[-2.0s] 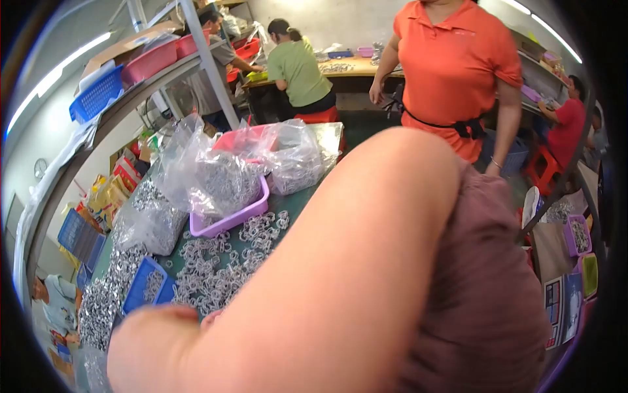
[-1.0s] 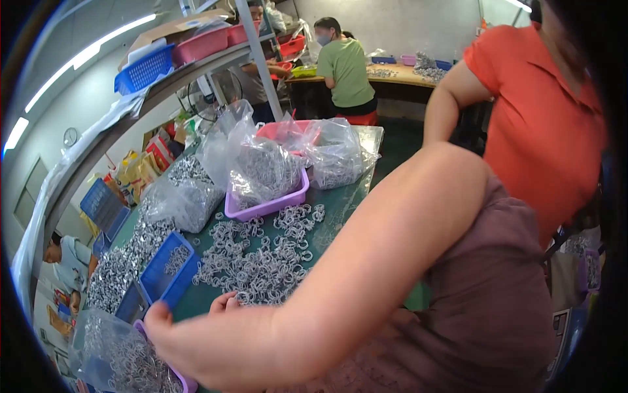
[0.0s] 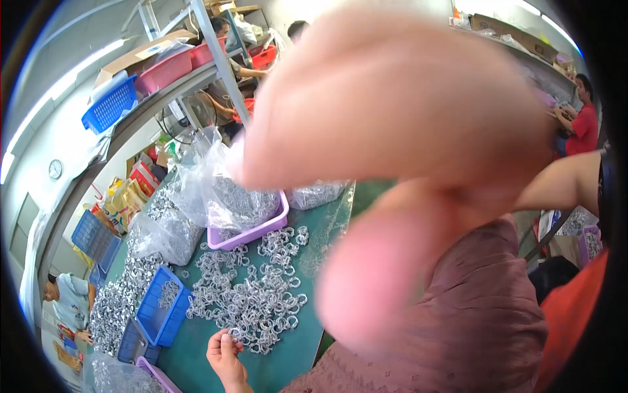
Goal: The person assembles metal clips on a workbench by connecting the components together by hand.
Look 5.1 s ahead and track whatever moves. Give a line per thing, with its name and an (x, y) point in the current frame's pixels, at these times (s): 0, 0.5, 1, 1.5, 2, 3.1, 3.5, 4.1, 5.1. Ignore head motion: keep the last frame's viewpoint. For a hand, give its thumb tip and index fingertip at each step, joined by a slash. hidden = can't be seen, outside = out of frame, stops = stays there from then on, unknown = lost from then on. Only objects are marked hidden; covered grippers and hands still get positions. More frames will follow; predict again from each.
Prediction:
silver metal ring clip: (237, 336) (235, 339) (247, 346) (251, 345) (249, 349) (229, 352) stops
left hand: (223, 333)/(226, 331) (230, 340)/(233, 337) (237, 349)/(236, 342) (243, 349)/(241, 341) (242, 351)/(241, 344) (218, 354)/(225, 353) stops
right hand: (271, 282)/(256, 217) (277, 339)/(264, 330) (259, 347)/(250, 339) (259, 346)/(251, 340) (257, 349)/(248, 344) (235, 354)/(227, 349) stops

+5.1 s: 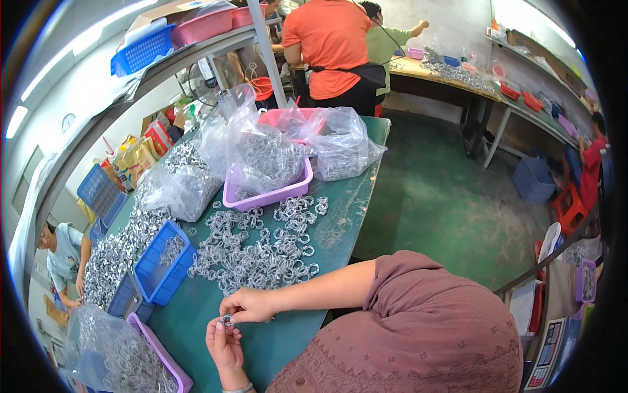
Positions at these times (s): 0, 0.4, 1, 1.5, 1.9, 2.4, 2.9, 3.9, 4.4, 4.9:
silver metal ring clip: (227, 319) (225, 319) (216, 317) stops
left hand: (216, 322)/(221, 319) (215, 321)/(220, 320) (208, 323)/(210, 313) (205, 324)/(210, 316) (211, 323)/(213, 315) (212, 322)/(216, 313) (211, 322)/(216, 315) (216, 322)/(208, 311) (221, 323)/(201, 311) (220, 322)/(203, 308)
right hand: (232, 322)/(225, 317) (230, 318)/(225, 315) (219, 314)/(216, 313) (217, 312)/(212, 311) (222, 311)/(216, 311) stops

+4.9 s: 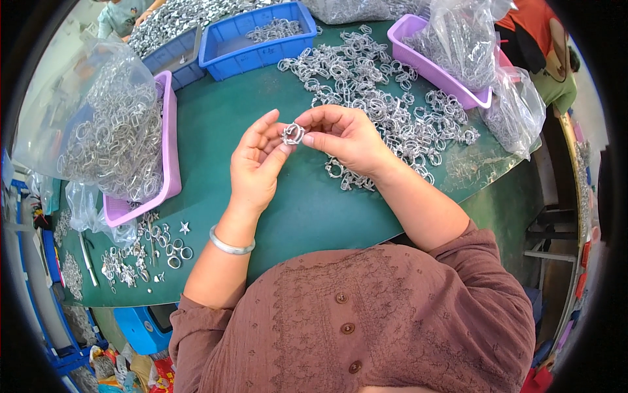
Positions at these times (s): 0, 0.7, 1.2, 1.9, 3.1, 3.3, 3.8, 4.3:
silver metal ring clip: (292, 135) (277, 134) (272, 157) (277, 169) (272, 163) (271, 162) hidden hidden
left hand: (287, 145)/(278, 113) (278, 144)/(285, 122) (267, 142)/(280, 132) (283, 142)/(292, 137) (304, 164)/(298, 156) (300, 152)/(293, 138) (292, 144)/(292, 128) (289, 143)/(294, 131)
right hand: (308, 138)/(298, 124) (324, 115)/(314, 107) (332, 144)/(331, 130) (328, 137)/(324, 133) (323, 123)/(315, 128) (322, 124)/(313, 130) (318, 130)/(312, 136) (314, 133)/(309, 138)

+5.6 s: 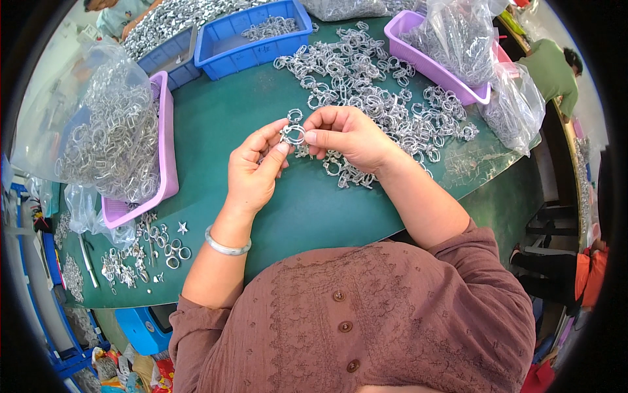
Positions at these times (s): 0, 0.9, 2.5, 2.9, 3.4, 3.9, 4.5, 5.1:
silver metal ring clip: hidden (263, 156) (261, 157) (276, 165) stops
left hand: (285, 144)/(286, 122) (287, 145)/(277, 116) (257, 130)/(269, 125) (280, 139)/(291, 137) (279, 138)/(288, 135) (273, 134)/(288, 133) stops
right hand: (308, 135)/(305, 136) (311, 138)/(304, 125) (307, 147)/(302, 129) (306, 140)/(300, 119) (306, 142)/(300, 121) (306, 142)/(302, 123) stops

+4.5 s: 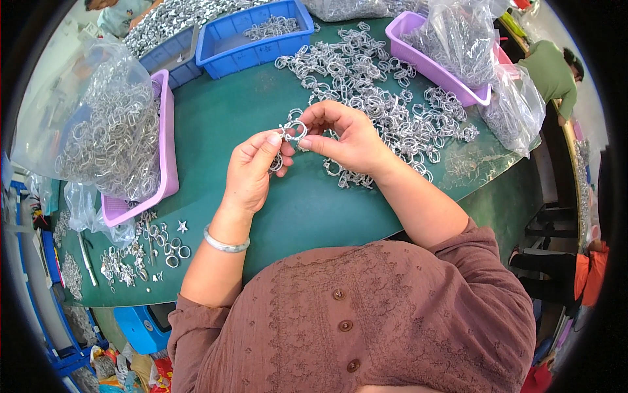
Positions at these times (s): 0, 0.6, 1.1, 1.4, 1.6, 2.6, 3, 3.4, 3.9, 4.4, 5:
silver metal ring clip: (276, 163) (277, 163) (276, 164) (273, 158) (270, 153) (267, 151) (278, 161) (278, 166) (256, 153) (257, 151) (272, 156)
left hand: (274, 134)/(289, 135) (275, 135)/(291, 132) (278, 136)/(289, 133) (286, 140)/(293, 134) (293, 146)/(294, 133) (293, 148)/(279, 113) (286, 143)/(290, 122) (278, 140)/(293, 128) (253, 129)/(266, 122) (253, 126)/(261, 119) (269, 128)/(281, 129)
right hand: (304, 141)/(304, 126) (306, 142)/(302, 127) (306, 144)/(302, 127) (305, 144)/(306, 127) (306, 143)/(308, 126) (307, 145)/(301, 102) (309, 142)/(303, 98) (310, 137)/(301, 113) (283, 19)/(286, 14) (309, 113)/(288, 104) (300, 130)/(286, 111)

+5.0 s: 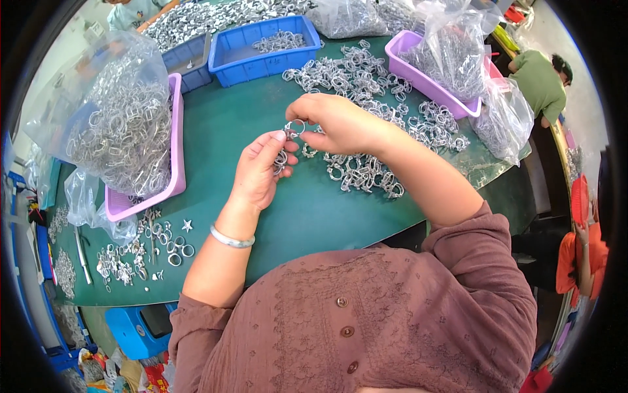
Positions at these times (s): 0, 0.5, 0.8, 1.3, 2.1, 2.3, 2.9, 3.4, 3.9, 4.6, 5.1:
silver metal ring clip: (294, 129) (300, 133) (301, 135) (303, 136) (305, 138) (305, 139) (309, 138) (308, 138) (306, 141) (294, 139) (269, 146)
left hand: (279, 134)/(289, 136) (283, 136)/(295, 139) (283, 136)/(294, 141) (289, 140)/(295, 140) (292, 140)/(300, 143) (289, 140)/(299, 144) (296, 145)/(301, 140) (302, 152)/(299, 132) (304, 152)/(301, 133) (283, 144)/(301, 131) (255, 134)/(278, 122)
right hand: (307, 136)/(296, 118) (314, 146)/(305, 120) (313, 145)/(305, 125) (314, 141)/(305, 124) (313, 138)/(308, 128) (313, 145)/(306, 130) (316, 145)/(311, 125) (316, 147)/(312, 128) (317, 153)/(312, 121) (323, 144)/(314, 117) (323, 151)/(312, 135)

